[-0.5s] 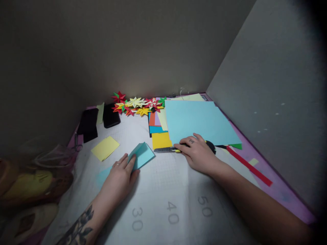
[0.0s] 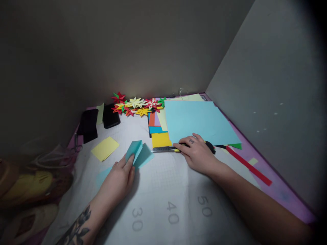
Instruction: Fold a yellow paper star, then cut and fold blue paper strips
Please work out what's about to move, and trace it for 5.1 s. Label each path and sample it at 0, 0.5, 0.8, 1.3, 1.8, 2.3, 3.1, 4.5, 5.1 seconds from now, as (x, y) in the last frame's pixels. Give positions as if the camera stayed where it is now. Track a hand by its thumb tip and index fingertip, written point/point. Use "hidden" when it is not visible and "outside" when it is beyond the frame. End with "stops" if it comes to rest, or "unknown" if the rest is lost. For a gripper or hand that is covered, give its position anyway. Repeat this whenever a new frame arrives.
light blue folded paper strips: (133, 156) (135, 156) (135, 156) (136, 157) (132, 161) (132, 160) (134, 163) (131, 166) (133, 166)
black and yellow utility knife: (182, 148) (181, 147) (181, 147) (181, 147) (180, 148) (175, 148) (173, 154) (154, 173) (137, 185)
left hand: (133, 167)/(134, 156) (135, 168)/(135, 156) (135, 168)/(134, 156) (135, 169)/(135, 157) (144, 181)/(144, 159) (145, 181)/(144, 159) (119, 172)/(135, 164) (121, 171)/(134, 166) (120, 172)/(133, 166)
right hand: (185, 150)/(174, 145) (183, 150)/(172, 143) (183, 150)/(171, 144) (184, 150)/(171, 144) (183, 151)/(169, 148) (177, 152)/(164, 149) (176, 159)/(163, 155) (155, 177)/(142, 174) (132, 194)/(122, 189)

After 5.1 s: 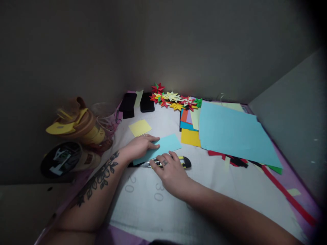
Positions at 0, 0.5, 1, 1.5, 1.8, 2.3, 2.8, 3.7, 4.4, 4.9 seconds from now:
light blue folded paper strips: (160, 148) (162, 144) (163, 141) (165, 142) (166, 141) (165, 142) (165, 143) (165, 143) (163, 145) (162, 146)
black and yellow utility knife: (163, 163) (195, 151) (219, 142) (216, 145) (215, 147) (214, 147) (205, 145) (202, 148) (200, 156) (196, 158)
left hand: (149, 149)/(160, 147) (156, 145)/(157, 141) (154, 140)/(157, 141) (161, 152)/(162, 138) (158, 149)/(161, 141) (156, 147)/(160, 141) (149, 148)/(162, 143) (153, 146)/(164, 142) (160, 145)/(159, 145) (159, 145)/(159, 145)
right hand: (158, 168)/(150, 162) (201, 158)/(187, 150) (221, 147)/(211, 137) (217, 149)/(206, 141) (216, 151)/(203, 143) (216, 151)/(203, 143) (203, 150)/(191, 144) (202, 154)/(188, 146) (202, 161)/(189, 153) (196, 163)/(183, 155)

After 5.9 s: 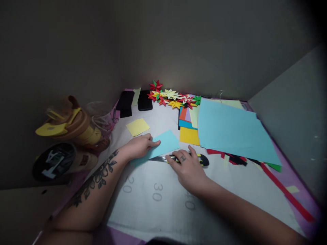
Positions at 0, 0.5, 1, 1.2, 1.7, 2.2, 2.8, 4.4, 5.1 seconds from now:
light blue folded paper strips: (160, 146) (160, 146) (157, 147) (159, 144) (160, 144) (170, 160) (160, 140) (177, 142) (165, 150)
black and yellow utility knife: (178, 159) (162, 163) (159, 173) (206, 135) (218, 134) stops
left hand: (151, 147)/(161, 145) (151, 147)/(161, 145) (150, 146)/(159, 143) (153, 146)/(152, 139) (160, 139)/(154, 146) (172, 153)/(173, 155) (160, 141)/(161, 132) (194, 150)/(175, 121) (160, 132)/(164, 127)
right hand: (178, 165)/(167, 158) (155, 168)/(149, 161) (160, 174)/(153, 170) (206, 140)/(196, 134) (194, 144)/(193, 133) (183, 171)/(176, 159) (172, 141)/(167, 141) (174, 140)/(172, 132) (169, 153)/(167, 149)

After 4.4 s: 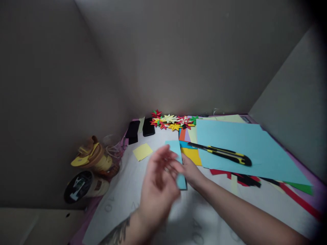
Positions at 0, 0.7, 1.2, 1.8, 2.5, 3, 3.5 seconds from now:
light blue folded paper strips: (176, 163) (165, 173) (147, 165) (151, 168) (169, 173) stops
pale yellow-green paper strip: (141, 127) (141, 127) (141, 127) (141, 127) (142, 122) stops
left hand: (167, 171)/(157, 149) (158, 156)/(163, 150) (134, 148)/(132, 142) (137, 149)/(139, 143) (156, 129)/(144, 123) (152, 128)/(142, 124) (152, 127)/(142, 125)
right hand: (172, 162)/(171, 154) (168, 175)/(168, 171) (169, 188)/(165, 171) (169, 188)/(165, 167) (170, 174)/(167, 168) stops

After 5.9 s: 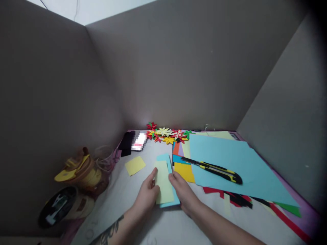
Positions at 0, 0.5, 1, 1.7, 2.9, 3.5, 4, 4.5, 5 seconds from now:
light blue folded paper strips: (170, 180) (160, 185) (150, 218) (144, 212) (148, 184) (155, 172) (144, 163) (148, 171) (147, 171)
pale yellow-green paper strip: (163, 182) (167, 193) (167, 228) hidden (156, 203) (156, 187) (155, 177) (157, 178) (157, 180)
left hand: (161, 187)/(158, 167) (157, 190)/(137, 160) (144, 148)/(135, 138) (146, 139)/(133, 132) (147, 175)/(151, 168) (160, 184)/(167, 174) (149, 164)/(155, 158) (130, 155)/(133, 149) (141, 166)/(145, 157)
right hand: (168, 176)/(165, 171) (180, 194)/(174, 194) (181, 222)/(177, 226) (173, 233)/(172, 226) (161, 206)/(162, 204) (159, 188)/(157, 179) (162, 186)/(164, 188) (169, 187)/(172, 189) (168, 189)/(171, 192)

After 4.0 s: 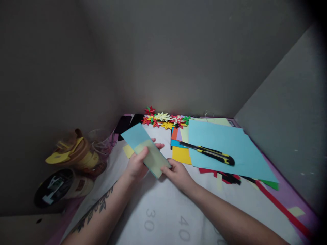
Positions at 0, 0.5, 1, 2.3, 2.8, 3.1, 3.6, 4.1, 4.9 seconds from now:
light blue folded paper strips: (143, 146) (147, 154) (146, 154) (146, 154) (144, 154) (140, 149) (136, 148) (143, 152) (154, 163)
pale yellow-green paper strip: (154, 159) (156, 160) (157, 163) (155, 171) (161, 152) (150, 161) (148, 161) (171, 138) (130, 135)
left hand: (149, 147)/(155, 142) (128, 138)/(130, 133) (140, 150)/(144, 141) (154, 157)/(158, 151) (145, 149)/(149, 146) (144, 149)/(150, 146) (136, 146)/(143, 141) (133, 145)/(138, 140) (152, 152)/(157, 148)
right hand: (161, 168)/(162, 169) (168, 169)/(170, 170) (167, 171)/(169, 173) (162, 173)/(163, 169) (171, 149)/(171, 150) (160, 158)/(164, 160) (160, 161)/(165, 171) (182, 139)/(183, 142) (168, 169)/(172, 168)

